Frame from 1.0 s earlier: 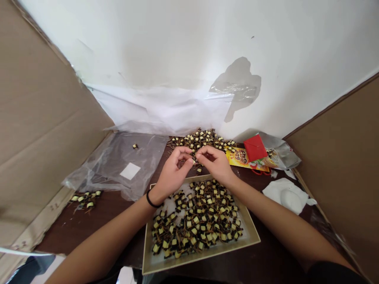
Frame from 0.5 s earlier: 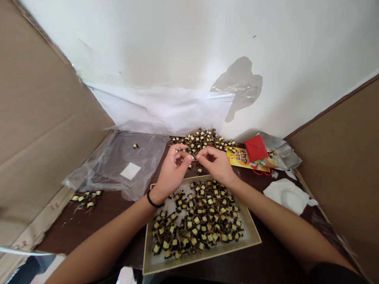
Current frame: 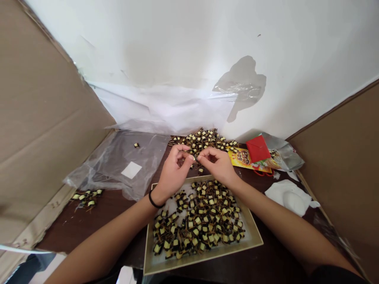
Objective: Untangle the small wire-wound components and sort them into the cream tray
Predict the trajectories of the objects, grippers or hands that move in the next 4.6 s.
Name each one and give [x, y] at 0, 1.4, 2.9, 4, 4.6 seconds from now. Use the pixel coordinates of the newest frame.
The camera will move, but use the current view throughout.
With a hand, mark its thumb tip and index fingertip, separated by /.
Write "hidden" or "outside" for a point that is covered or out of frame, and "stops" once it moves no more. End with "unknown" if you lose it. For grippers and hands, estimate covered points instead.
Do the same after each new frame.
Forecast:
left hand: [193, 156]/[189, 150] [195, 157]/[189, 154] [203, 162]/[194, 154] [194, 157]/[186, 148] [193, 158]/[185, 150]

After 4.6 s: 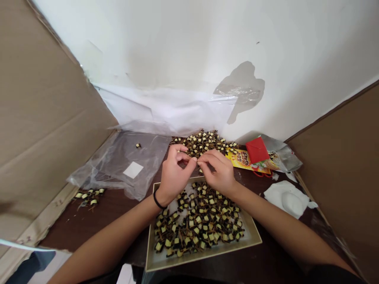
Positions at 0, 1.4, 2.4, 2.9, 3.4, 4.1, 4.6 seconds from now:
left hand: [195, 158]/[186, 150] [196, 159]/[189, 154] [198, 161]/[190, 155] [198, 161]/[190, 155] [194, 158]/[186, 153] [196, 160]/[189, 154] [196, 161]/[191, 159]
right hand: [201, 162]/[196, 166] [200, 159]/[203, 164] [206, 156]/[204, 163] [204, 160]/[201, 165] [200, 159]/[199, 164] [199, 158]/[201, 164] [202, 159]/[202, 166]

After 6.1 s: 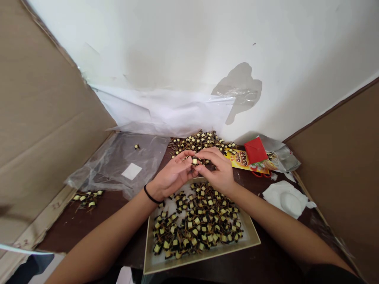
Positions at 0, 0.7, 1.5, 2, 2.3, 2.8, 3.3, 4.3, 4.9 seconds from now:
left hand: [195, 159]/[194, 155] [194, 158]/[193, 156] [195, 159]/[195, 150] [200, 163]/[193, 152] [204, 166]/[194, 150] [201, 161]/[194, 150] [200, 161]/[192, 151] stops
right hand: [195, 165]/[194, 158] [197, 164]/[194, 160] [195, 165]/[195, 155] [198, 165]/[195, 161] [207, 152]/[199, 158] [198, 159]/[201, 163] [200, 153]/[201, 158] [201, 152]/[199, 159] [197, 160]/[197, 163]

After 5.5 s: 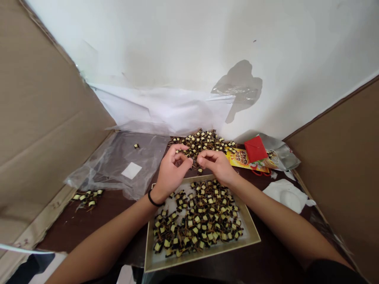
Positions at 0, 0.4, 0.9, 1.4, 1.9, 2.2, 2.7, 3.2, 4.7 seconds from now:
left hand: [193, 159]/[187, 149] [191, 159]/[187, 149] [191, 156]/[187, 147] [198, 159]/[192, 149] [199, 161]/[194, 150] [199, 160]/[194, 150] [199, 163]/[196, 151] [192, 156]/[187, 147] [195, 160]/[190, 149]
right hand: [195, 159]/[198, 163] [194, 161]/[197, 167] [195, 162]/[196, 169] [200, 157]/[197, 155] [198, 158]/[197, 157] [198, 160]/[197, 157] [198, 163]/[198, 160] [199, 163]/[194, 158] [196, 160]/[199, 163]

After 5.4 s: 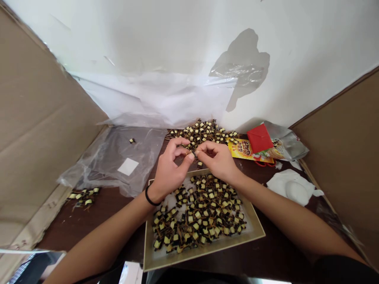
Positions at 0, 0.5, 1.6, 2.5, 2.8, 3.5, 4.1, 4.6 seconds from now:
small yellow and black wire-wound component: [195, 155] [194, 154] [194, 153] [202, 162] [194, 155] [194, 149] stops
left hand: [194, 155]/[188, 143] [193, 154]/[187, 143] [191, 153]/[185, 143] [200, 165]/[196, 153] [192, 150]/[185, 141] [191, 152]/[192, 145] [192, 151]/[192, 143] [193, 152]/[191, 142]
right hand: [196, 153]/[198, 157] [195, 153]/[198, 157] [196, 152]/[197, 157] [200, 148]/[201, 152] [198, 150]/[199, 144] [193, 154]/[189, 147] [192, 156]/[189, 148] [194, 155]/[193, 152]

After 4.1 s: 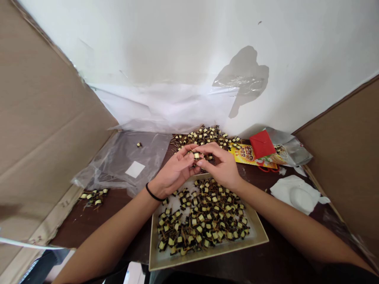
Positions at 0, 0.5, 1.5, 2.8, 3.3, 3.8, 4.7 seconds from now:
left hand: [197, 155]/[196, 148] [198, 156]/[196, 146] [197, 155]/[196, 142] [202, 158]/[195, 145] [203, 160]/[197, 146] [203, 162]/[197, 147] [198, 155]/[195, 149]
right hand: [197, 160]/[194, 152] [199, 159]/[198, 156] [199, 160]/[198, 157] [212, 149]/[201, 145] [201, 151]/[202, 155] [200, 154]/[203, 159] [194, 164]/[195, 155]

